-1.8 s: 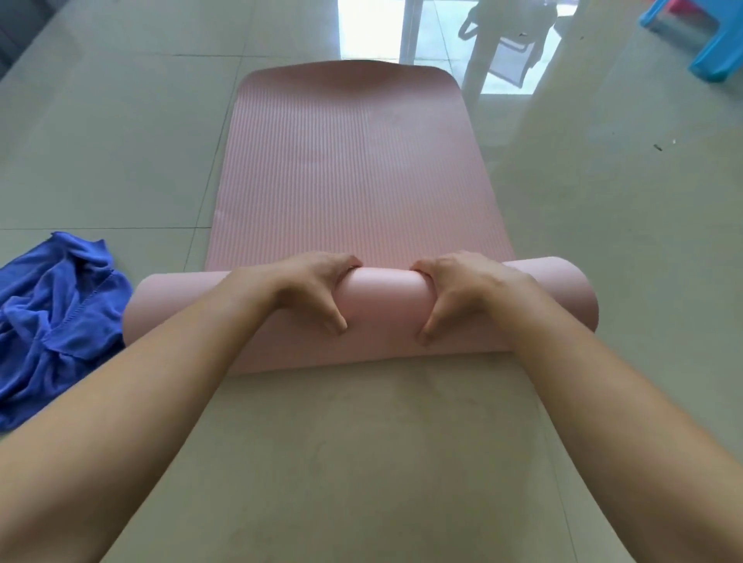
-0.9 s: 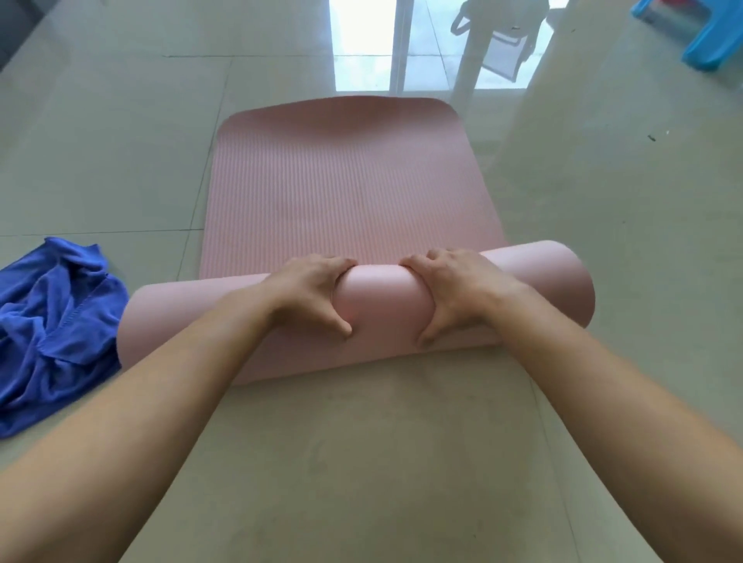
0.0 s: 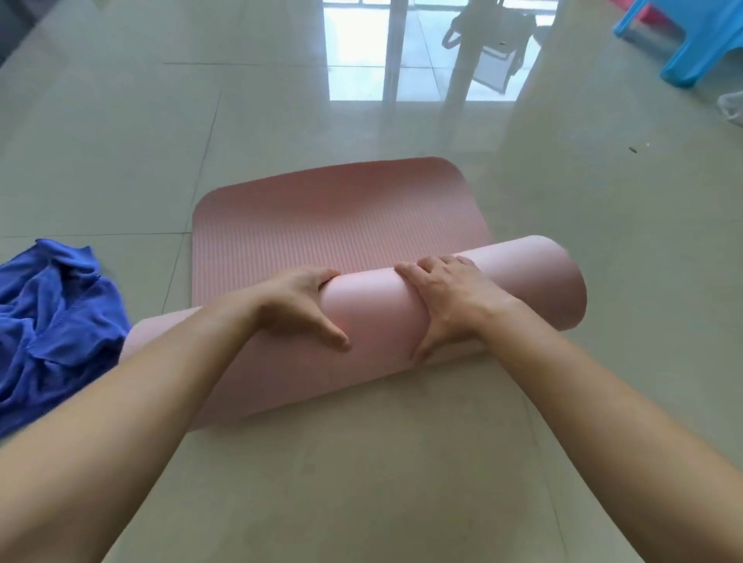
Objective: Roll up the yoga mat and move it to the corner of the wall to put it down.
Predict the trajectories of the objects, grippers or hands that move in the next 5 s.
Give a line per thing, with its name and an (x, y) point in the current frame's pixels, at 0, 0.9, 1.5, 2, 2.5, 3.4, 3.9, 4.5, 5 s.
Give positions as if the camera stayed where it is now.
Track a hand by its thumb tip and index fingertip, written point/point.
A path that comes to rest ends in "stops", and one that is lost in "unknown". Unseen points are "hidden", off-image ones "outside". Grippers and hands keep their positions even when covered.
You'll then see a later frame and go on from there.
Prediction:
pink yoga mat: (366, 319) (343, 223) (360, 310) (351, 280) (358, 251) outside outside hidden hidden
left hand: (348, 345)/(346, 290) (331, 255)/(308, 203) (367, 237)/(349, 256) (370, 226)/(354, 229) (332, 164)/(317, 182) unknown
right hand: (411, 363)/(400, 267) (395, 279)/(399, 190) (410, 304)/(409, 243) (460, 267)/(546, 300) (458, 193)/(456, 210) unknown

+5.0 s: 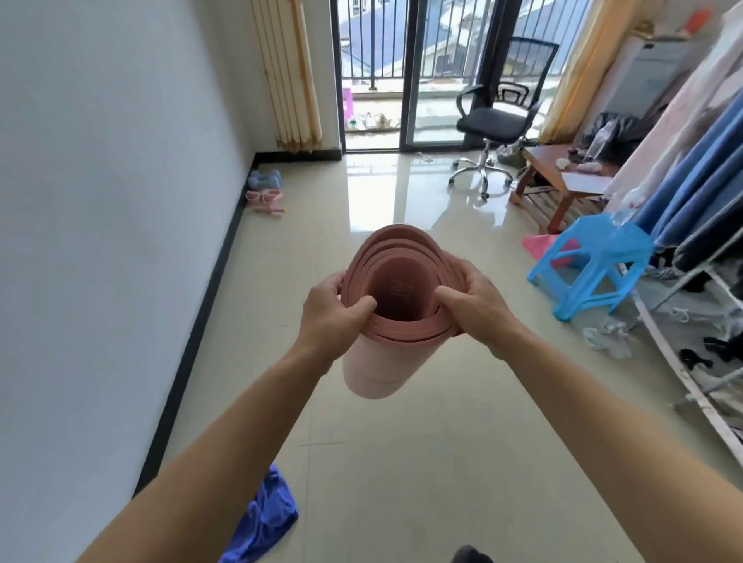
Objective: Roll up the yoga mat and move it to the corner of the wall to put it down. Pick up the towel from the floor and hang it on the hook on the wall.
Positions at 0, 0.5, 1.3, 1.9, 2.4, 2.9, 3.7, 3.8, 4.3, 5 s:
pink yoga mat: (392, 319) (389, 194) (349, 87) (306, 52) (262, 60) (248, 82) (250, 121) stops
left hand: (371, 300)/(374, 281) (387, 143)/(389, 127) (342, 37)/(342, 24) (298, 15)/(298, 11) (253, 26)/(252, 21) (241, 52)/(240, 53) (242, 94)/(238, 94) (242, 96)/(240, 94) (224, 42)/(218, 46) (254, 2)/outside
right hand: (440, 293)/(438, 253) (427, 144)/(423, 119) (364, 42)/(359, 27) (314, 15)/(309, 4) (267, 25)/(262, 21) (252, 45)/(246, 48) (248, 89)/(246, 91) (250, 90)/(247, 91) (234, 40)/(230, 36) (237, 9)/outside

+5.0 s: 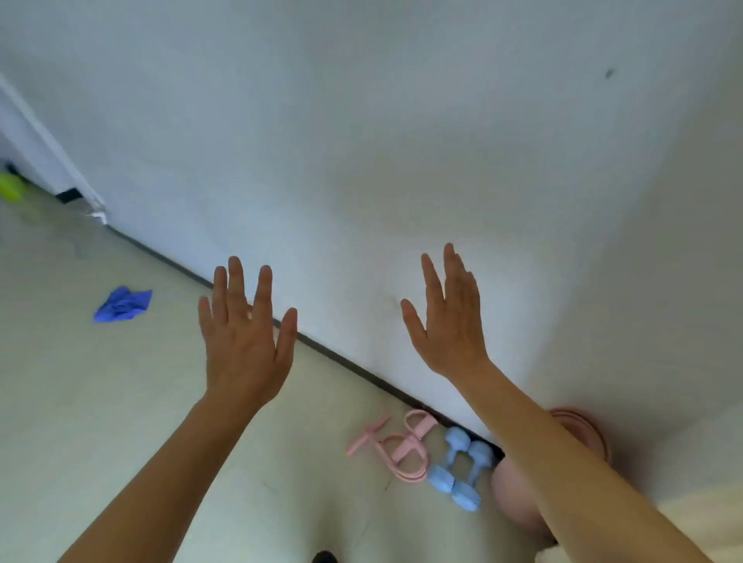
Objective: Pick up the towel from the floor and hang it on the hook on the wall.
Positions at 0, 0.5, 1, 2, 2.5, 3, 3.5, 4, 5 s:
blue towel: (122, 304) (122, 304) (122, 304) (122, 304) (122, 304) (122, 304) (122, 304) (89, 310) (10, 190)
left hand: (286, 313)/(260, 273) outside outside outside outside outside/(4, 239) (74, 323)/(86, 315) (50, 314)/(51, 311) outside
right hand: (409, 301)/(429, 257) outside outside outside outside (37, 241)/(47, 232) (90, 325)/(97, 318) (95, 310)/(98, 312) outside

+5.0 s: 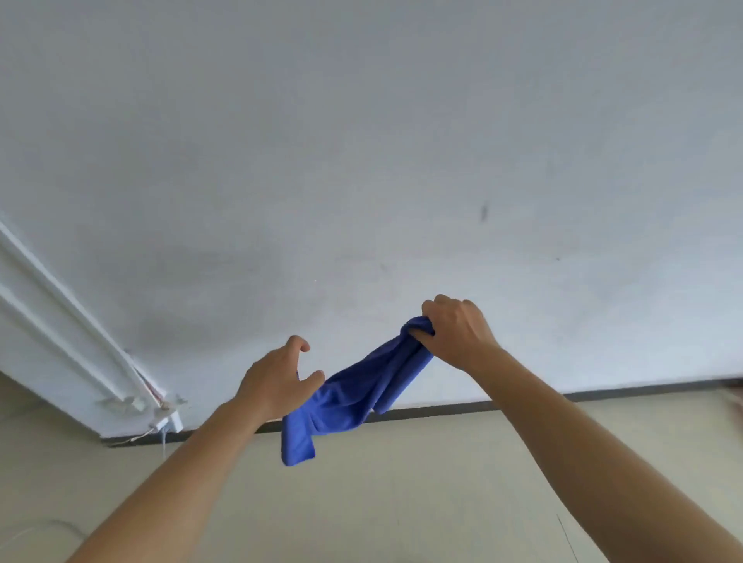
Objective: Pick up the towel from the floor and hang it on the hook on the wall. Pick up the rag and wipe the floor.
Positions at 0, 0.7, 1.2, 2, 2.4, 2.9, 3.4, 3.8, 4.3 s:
blue towel: (352, 392) outside outside outside outside outside outside outside outside
left hand: (319, 370)/(304, 348) outside outside outside outside outside outside outside outside
right hand: (413, 327)/(437, 327) outside outside outside outside outside outside outside outside

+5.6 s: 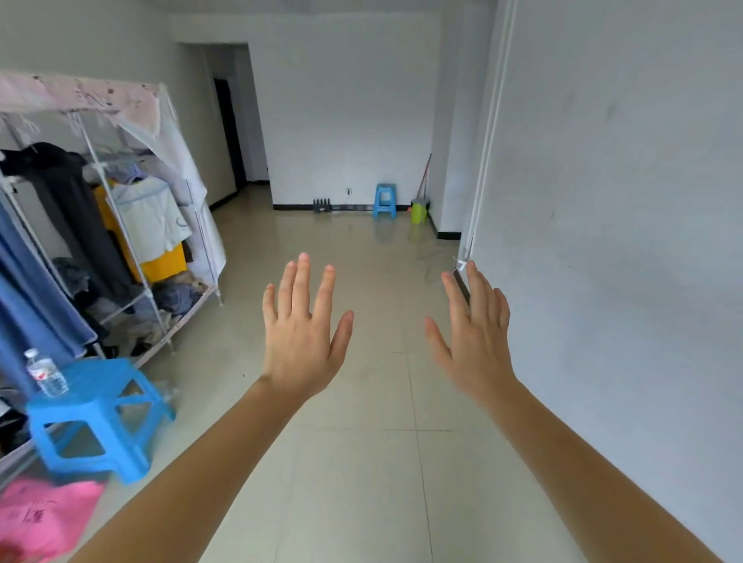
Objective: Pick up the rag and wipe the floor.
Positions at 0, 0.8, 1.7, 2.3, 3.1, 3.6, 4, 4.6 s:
left hand: (345, 312)/(324, 273) (340, 195)/(331, 180) (349, 170)/(346, 162) (339, 159)/(335, 154) (360, 145)/(357, 141) (361, 143)/(359, 140) (371, 144)/(370, 142) (374, 152)/(373, 152)
right hand: (432, 318)/(450, 277) (372, 199)/(380, 184) (367, 174)/(372, 166) (355, 165)/(359, 158) (371, 148)/(374, 143) (372, 145)/(375, 142) (380, 148)/(383, 145) (383, 152)/(386, 151)

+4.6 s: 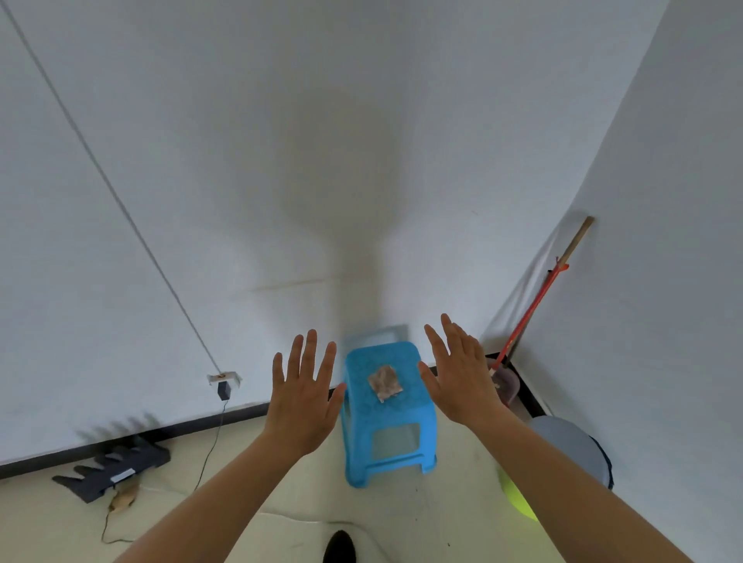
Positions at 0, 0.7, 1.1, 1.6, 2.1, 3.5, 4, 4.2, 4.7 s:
small gray-brown rag: (384, 382) (384, 382) (400, 395) (511, 279) outside hidden hidden hidden hidden
left hand: (343, 379)/(328, 349) (362, 399)/(365, 379) (366, 418)/(370, 403) (429, 273)/(440, 253) (654, 411)/(708, 385) unknown
right hand: (421, 362)/(430, 330) (389, 390)/(388, 374) (415, 396)/(414, 397) (505, 275)/(515, 282) outside unknown

